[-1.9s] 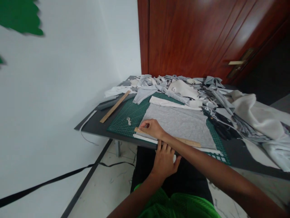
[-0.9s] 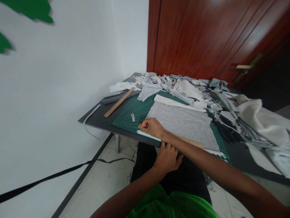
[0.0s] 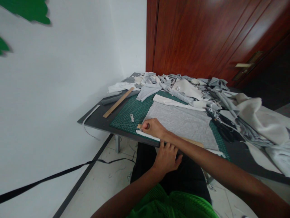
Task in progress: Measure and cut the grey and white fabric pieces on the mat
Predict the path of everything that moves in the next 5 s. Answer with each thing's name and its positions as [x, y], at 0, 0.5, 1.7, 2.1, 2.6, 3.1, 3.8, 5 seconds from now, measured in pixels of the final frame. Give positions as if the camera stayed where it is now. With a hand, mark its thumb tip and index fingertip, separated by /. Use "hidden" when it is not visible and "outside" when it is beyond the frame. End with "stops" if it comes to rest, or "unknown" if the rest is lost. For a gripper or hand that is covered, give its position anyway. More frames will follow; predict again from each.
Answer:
pink tailor's chalk: [142, 127] [146, 125] [168, 132] [167, 132] [169, 136] [171, 138] hidden hidden
left hand: [182, 156]/[177, 146] [181, 154]/[178, 141] [139, 127]/[144, 127] [148, 127]/[150, 128] [146, 128]/[149, 127] [147, 127]/[147, 129] [144, 127]/[143, 130] [147, 126]/[142, 130]
right hand: [143, 130]/[143, 132] [144, 124]/[145, 125] [168, 132]/[167, 134] [168, 132]/[167, 133] [171, 136]/[169, 137] [172, 137]/[170, 139] [142, 129]/[139, 130] [144, 129]/[142, 133]

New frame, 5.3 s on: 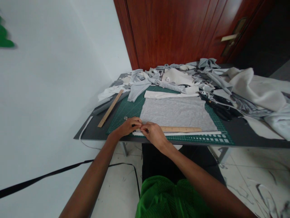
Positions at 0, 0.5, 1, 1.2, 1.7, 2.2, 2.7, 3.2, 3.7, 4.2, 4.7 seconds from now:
pink tailor's chalk: hidden [147, 129] [151, 130] [152, 130] [156, 130] [161, 131] [170, 131] [181, 130] [193, 131] [198, 131] [203, 132]
left hand: [143, 127]/[141, 130] [143, 127]/[145, 128] [143, 126]/[145, 127] [142, 126]/[146, 127] [142, 126]/[147, 127] [142, 127]/[147, 127] [141, 126]/[146, 127] [142, 127]/[145, 127] [142, 126]/[146, 126] [142, 126]/[145, 126] [164, 119]/[165, 120]
right hand: [143, 130]/[141, 133] [150, 130]/[148, 134] [154, 130]/[151, 133] [154, 130]/[151, 132] [157, 131]/[155, 133] [163, 130]/[161, 133] [173, 130]/[171, 133] [184, 131]/[182, 133] [196, 131]/[194, 133] [201, 130]/[199, 132] [205, 132]/[202, 133]

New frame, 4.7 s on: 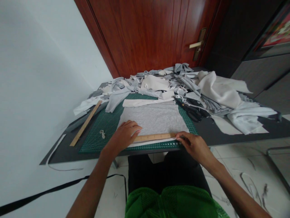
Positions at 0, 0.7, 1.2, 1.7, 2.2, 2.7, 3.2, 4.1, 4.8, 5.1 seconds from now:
wooden ruler: [145, 138] [145, 138] [145, 138] [141, 138] [152, 136] [156, 136] [157, 136] stops
pink tailor's chalk: [177, 138] [180, 142] [171, 137] [181, 137] [185, 139] [186, 139] [187, 140] [183, 140] [171, 138] [175, 136]
left hand: [139, 131]/[142, 131] [168, 139]/[170, 136] [168, 140]/[171, 138] [166, 138]/[176, 136] [175, 136]/[184, 135] [167, 137]/[175, 130] [163, 138]/[173, 135] [165, 138]/[175, 137] [166, 139]/[173, 140] [165, 139]/[175, 138]
right hand: [178, 138]/[176, 139] [181, 142]/[180, 143] [172, 139]/[171, 139] [182, 137]/[181, 138] [185, 142]/[184, 142] [186, 141]/[185, 142] [186, 141]/[185, 142] [185, 142]/[184, 142] [173, 139]/[171, 139] [178, 138]/[176, 139]

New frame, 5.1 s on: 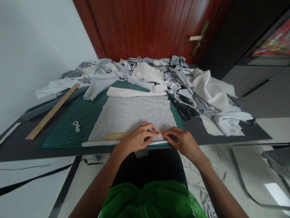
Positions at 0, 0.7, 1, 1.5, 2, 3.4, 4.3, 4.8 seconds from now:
wooden ruler: [144, 135] [144, 135] [144, 135] [144, 135] [144, 135] [139, 132] [77, 107] [72, 108]
pink tailor's chalk: [163, 136] [182, 134] [185, 134] [167, 136] [182, 135] [89, 114] stops
large black scissors: [181, 108] [181, 108] [181, 108] [181, 108] [181, 108] [181, 108] [183, 105] [193, 106]
left hand: [152, 137]/[162, 137] [152, 137]/[162, 137] [153, 137]/[161, 137] [152, 137]/[160, 137] [153, 137]/[160, 137] [143, 134]/[145, 131] [82, 101]/[80, 97] [160, 136]/[164, 129]
right hand: [166, 137]/[163, 138] [184, 135]/[182, 137] [186, 135]/[185, 136] [168, 136]/[168, 138] [184, 135]/[183, 136] [149, 98]/[143, 102] [183, 113]/[186, 108] [193, 110]/[199, 113]

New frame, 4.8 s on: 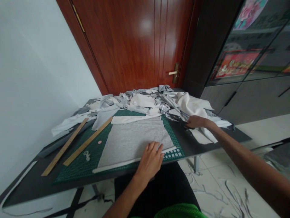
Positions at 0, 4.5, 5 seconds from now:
left hand: [160, 152]/[163, 145] [165, 151]/[165, 151] [166, 154]/[168, 155]

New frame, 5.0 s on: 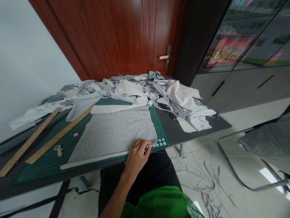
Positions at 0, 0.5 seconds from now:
left hand: [149, 146]/[151, 147] [148, 160]/[152, 161]

